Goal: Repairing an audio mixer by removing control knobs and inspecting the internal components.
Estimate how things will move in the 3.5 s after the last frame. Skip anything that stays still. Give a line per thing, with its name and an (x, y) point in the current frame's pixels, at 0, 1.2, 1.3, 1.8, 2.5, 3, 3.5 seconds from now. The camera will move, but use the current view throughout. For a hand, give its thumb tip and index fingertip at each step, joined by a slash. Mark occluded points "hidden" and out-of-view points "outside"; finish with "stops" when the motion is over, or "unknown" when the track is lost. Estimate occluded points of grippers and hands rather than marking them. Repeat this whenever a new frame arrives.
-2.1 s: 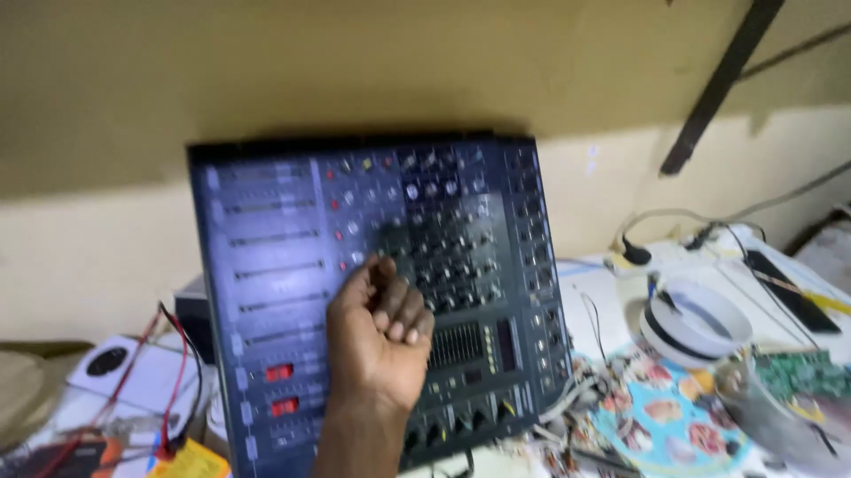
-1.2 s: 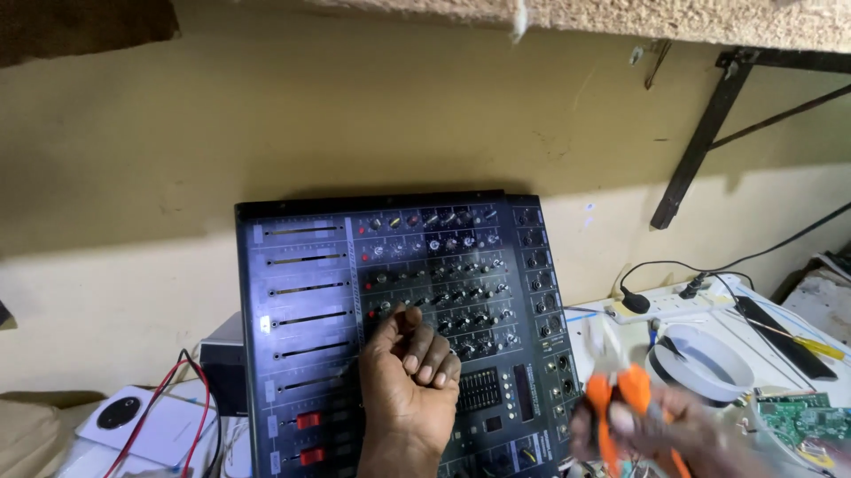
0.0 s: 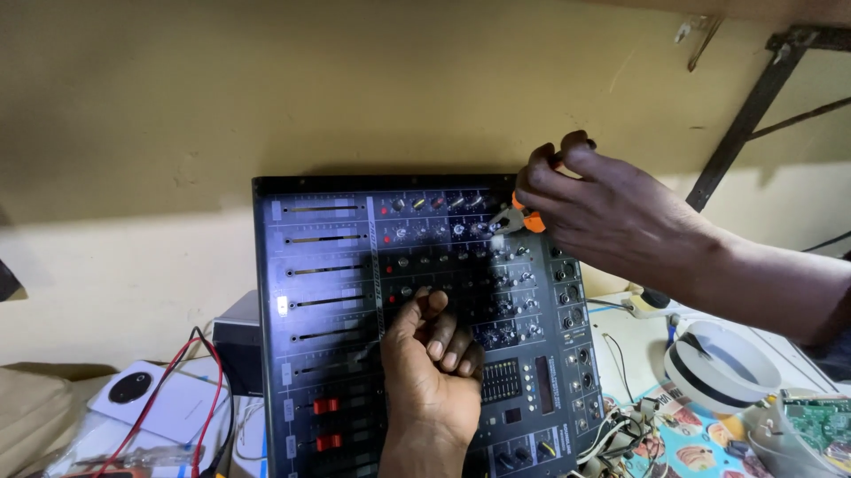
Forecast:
orange-handled pliers: (524, 216) (503, 221) (498, 221) (559, 286) hidden hidden hidden
handful of small metal nuts and washers: hidden hidden hidden hidden (456, 329) (437, 339) (420, 348)
left hand: (420, 302)/(440, 301) (425, 296)/(441, 305) (425, 293)/(440, 303) (411, 284)/(428, 287) (390, 274)/(452, 242) (413, 275)/(491, 252) (386, 286)/(422, 272)
right hand: (592, 204)/(585, 199) (534, 232)/(559, 225) (536, 237)/(564, 232) (614, 316)/(581, 284) (501, 475)/(492, 464) (490, 325)/(472, 307) (450, 252)/(448, 244)

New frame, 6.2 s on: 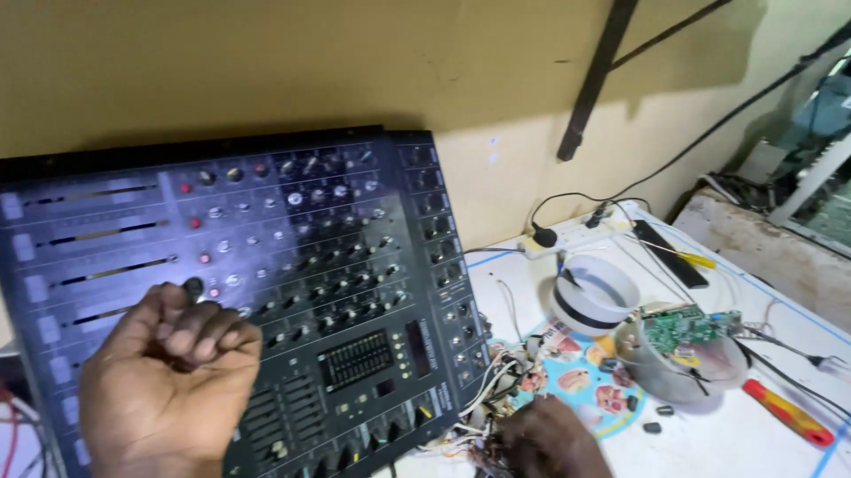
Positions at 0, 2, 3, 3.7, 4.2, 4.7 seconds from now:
tangled bundle of wires: (497, 405) (464, 461) (494, 456) (494, 456) (494, 456) hidden
left hand: (178, 305)/(162, 317) (171, 313)/(158, 317) (174, 324)/(155, 342) (174, 321)/(154, 340) (177, 314)/(154, 340) (166, 299)/(165, 324)
right hand: (526, 429)/(511, 412) outside/(488, 476) (561, 405)/(541, 391) (542, 378)/(522, 369) (509, 369)/(497, 349) (508, 369)/(501, 369)

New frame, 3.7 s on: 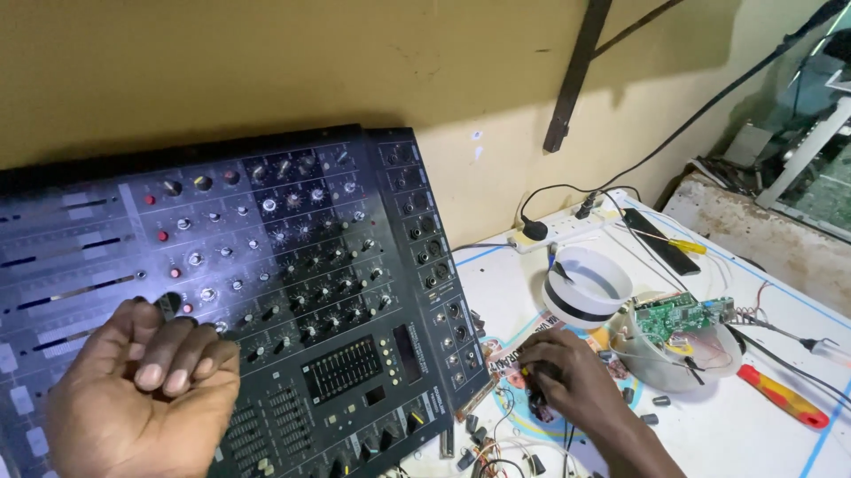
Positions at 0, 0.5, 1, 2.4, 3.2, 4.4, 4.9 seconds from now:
left hand: (151, 335)/(128, 357) (153, 329)/(129, 357) (141, 313)/(140, 340) (139, 310)/(150, 309) (83, 298)/(158, 262) (120, 292)/(176, 279) (229, 276)/(250, 267)
right hand: (539, 373)/(519, 365) (506, 366)/(493, 346) (505, 366)/(497, 366) (214, 221)/(201, 203) (221, 214)/(214, 200) (260, 279)/(253, 270) (256, 290)/(252, 256)

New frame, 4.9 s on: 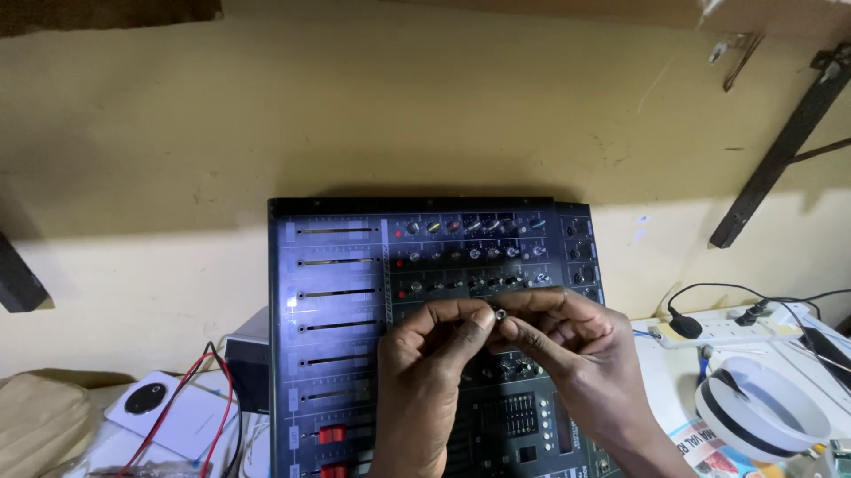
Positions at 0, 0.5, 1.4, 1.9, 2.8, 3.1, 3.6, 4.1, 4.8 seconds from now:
small metal nut: (500, 315) (482, 312) hidden hidden hidden (538, 284) (498, 251) (497, 251) hidden
left hand: (487, 314)/(497, 310) (488, 322)/(493, 325) (419, 305)/(438, 309) (418, 307)/(435, 310) stops
right hand: (506, 331)/(499, 301) (496, 334)/(489, 309) (503, 299)/(489, 286) (547, 455)/(536, 444) unknown

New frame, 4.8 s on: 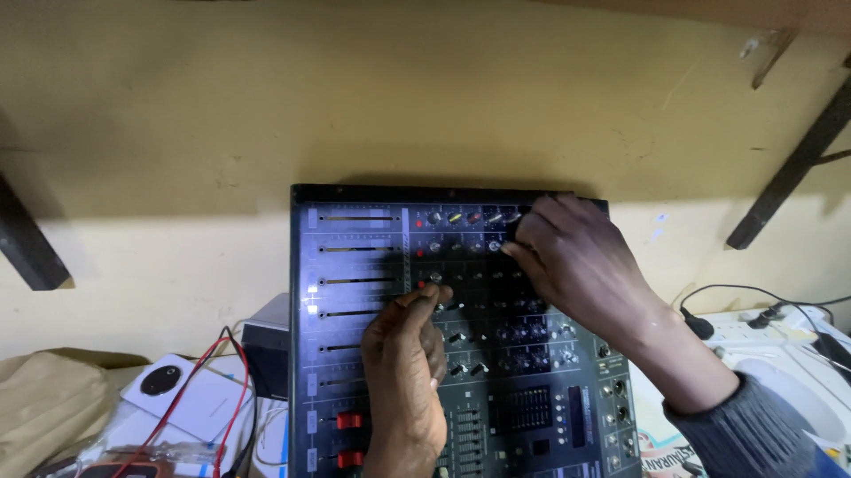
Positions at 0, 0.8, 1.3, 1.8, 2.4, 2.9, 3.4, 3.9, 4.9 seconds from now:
left hand: (433, 293)/(447, 297) (432, 296)/(446, 296) (432, 297)/(446, 297) (432, 296)/(443, 298) (432, 296)/(445, 297) (431, 296)/(446, 297) (432, 298)/(449, 295) (432, 298)/(444, 295) (459, 312)/(470, 312)

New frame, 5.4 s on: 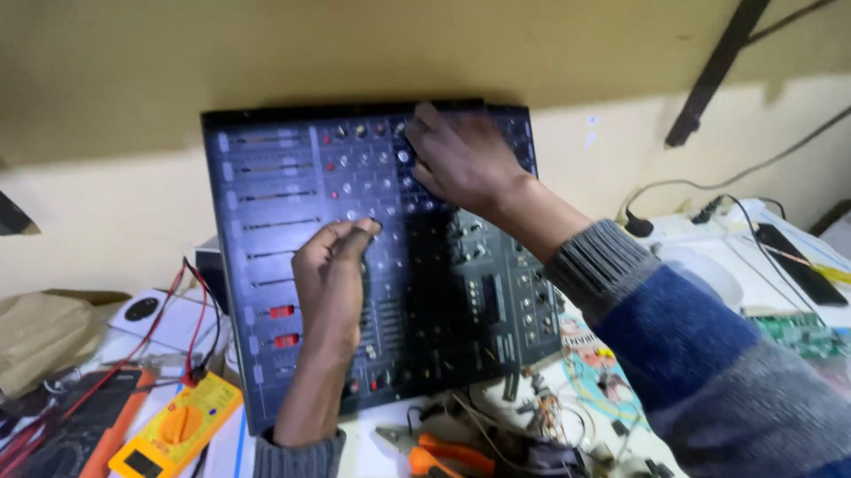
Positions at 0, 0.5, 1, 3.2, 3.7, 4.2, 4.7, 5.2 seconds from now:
right hand: (412, 166)/(423, 150) (426, 158)/(430, 146) (422, 160)/(426, 145) (500, 397)/(497, 372) (376, 149)/(380, 147) (382, 158)/(381, 149) (384, 156)/(383, 152) (367, 149)/(395, 149)

